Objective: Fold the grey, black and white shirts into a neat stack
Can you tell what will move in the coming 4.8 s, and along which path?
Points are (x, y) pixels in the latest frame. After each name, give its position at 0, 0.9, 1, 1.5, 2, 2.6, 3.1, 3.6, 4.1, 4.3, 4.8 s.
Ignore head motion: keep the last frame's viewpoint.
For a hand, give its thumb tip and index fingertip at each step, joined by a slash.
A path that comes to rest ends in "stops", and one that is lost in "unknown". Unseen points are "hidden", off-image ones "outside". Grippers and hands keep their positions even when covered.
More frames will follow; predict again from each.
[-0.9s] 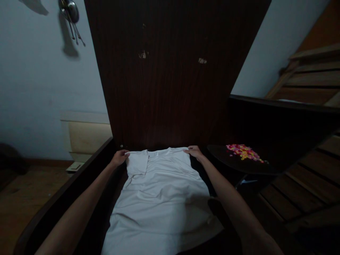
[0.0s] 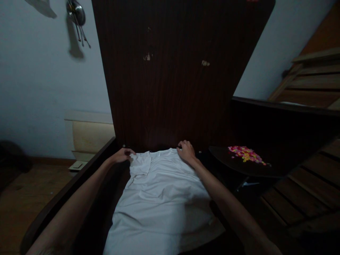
left hand: (130, 159)/(135, 156) (130, 157)/(134, 153) (129, 157)/(134, 153) (130, 155)/(134, 152) (131, 154)/(131, 151) (136, 154)/(132, 150) (138, 156)/(134, 158) (137, 152)/(134, 155) (139, 144)/(138, 145) (131, 143)/(129, 144) (126, 149)/(127, 149)
right hand: (178, 149)/(177, 148) (149, 159)/(148, 158) (149, 159)/(148, 158) (152, 158)/(148, 158) (150, 153)/(150, 154) (177, 148)/(176, 149) (186, 152)/(187, 154) (186, 149)/(188, 151) (178, 142)/(179, 143) (184, 140)/(187, 143) (189, 140)/(192, 143)

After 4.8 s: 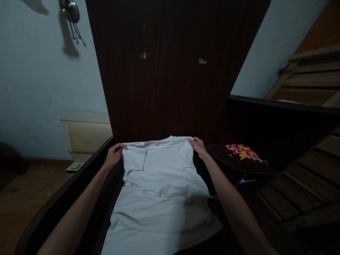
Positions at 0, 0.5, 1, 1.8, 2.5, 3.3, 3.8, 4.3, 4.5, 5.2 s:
white T-shirt: (160, 193) (160, 194) (159, 199) (162, 202) (161, 201) (160, 198) (164, 195) (160, 189) (155, 179) (163, 154)
left hand: (124, 148)/(125, 148) (131, 150)/(132, 144) (150, 147)/(147, 141) (155, 147)/(156, 146) (160, 148)/(156, 143) (157, 131)/(149, 133) (172, 156)/(166, 160) (153, 169)/(152, 173) (143, 165)/(145, 168) (127, 159)/(131, 160)
right hand: (187, 138)/(191, 142) (187, 141)/(190, 144) (165, 145)/(166, 146) (156, 147)/(157, 147) (158, 149)/(160, 143) (157, 131)/(157, 132) (163, 119)/(163, 120) (179, 113)/(179, 116) (185, 112)/(186, 115) (210, 121)/(210, 123)

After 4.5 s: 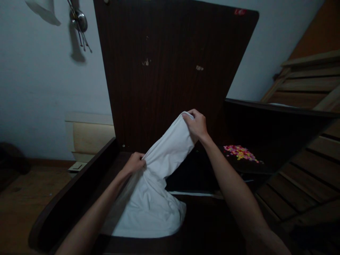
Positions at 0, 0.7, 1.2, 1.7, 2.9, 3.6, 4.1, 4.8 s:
white T-shirt: (155, 176) (163, 152) (160, 176) (159, 178) (158, 177) (156, 178) stops
left hand: (144, 164)/(147, 167) (130, 158)/(133, 158) (134, 166)/(134, 168) (129, 179)/(130, 176) (123, 166)/(123, 169) (118, 182)/(126, 178) (121, 183)/(124, 181) (119, 187)/(123, 188)
right hand: (184, 114)/(184, 116) (206, 122)/(207, 124) (201, 148)/(202, 151) (200, 155)/(201, 158) (198, 161)/(198, 159) (181, 163)/(179, 162) (181, 164)/(174, 163) (182, 164)/(175, 165)

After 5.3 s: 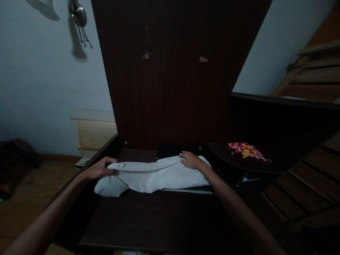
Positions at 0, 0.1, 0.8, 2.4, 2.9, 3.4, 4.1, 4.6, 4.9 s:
white T-shirt: (155, 176) (156, 176) (159, 175) (161, 174) (162, 174) (159, 175) (160, 175) (161, 177) (162, 176)
left hand: (119, 173)/(114, 173) (121, 173)/(116, 172) (124, 178)/(125, 175) (122, 165)/(125, 164) (127, 163)/(124, 167) unknown
right hand: (183, 161)/(180, 160) (182, 160)/(180, 159) (183, 160)/(180, 160) (183, 161)/(180, 160) (183, 161)/(180, 160) (183, 159)/(181, 159) (195, 161)/(194, 160) (199, 157)/(197, 155) (202, 159)/(201, 156)

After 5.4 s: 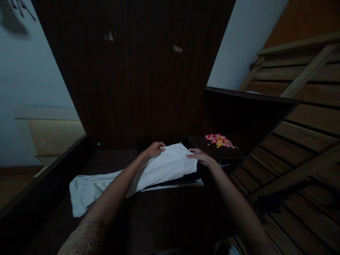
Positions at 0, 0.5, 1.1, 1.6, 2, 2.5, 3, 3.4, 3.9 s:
left hand: (164, 149)/(165, 149) (164, 148)/(166, 149) (164, 152)/(165, 152) (167, 153)/(169, 151) (165, 157)/(169, 153) (165, 160)/(170, 159) (164, 156)/(171, 157) (162, 155)/(174, 154) (163, 154)/(164, 154)
right hand: (185, 157)/(185, 154) (188, 168)/(186, 155) (191, 167)/(189, 158) (187, 160)/(184, 151) (178, 155)/(175, 154) (183, 162)/(178, 161) (182, 153)/(183, 154) (179, 153)/(176, 152) (180, 150)/(180, 149)

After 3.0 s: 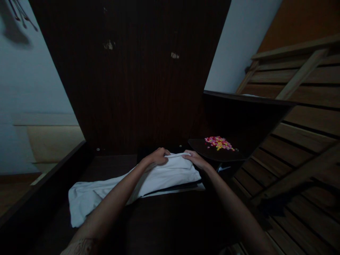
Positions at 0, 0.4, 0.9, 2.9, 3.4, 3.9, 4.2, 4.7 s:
white T-shirt: (143, 183) (143, 184) (143, 182) (139, 175) (141, 175) (143, 176) stops
left hand: (164, 161)/(171, 162) (163, 159)/(174, 158) (163, 159)/(165, 158) (104, 160)/(99, 163) (91, 161)/(91, 160) (88, 192)/(76, 206) (76, 192)/(74, 197) (73, 196)/(71, 199)
right hand: (182, 157)/(183, 158) (179, 157)/(177, 156) (180, 154)/(180, 153) (165, 156)/(164, 157) stops

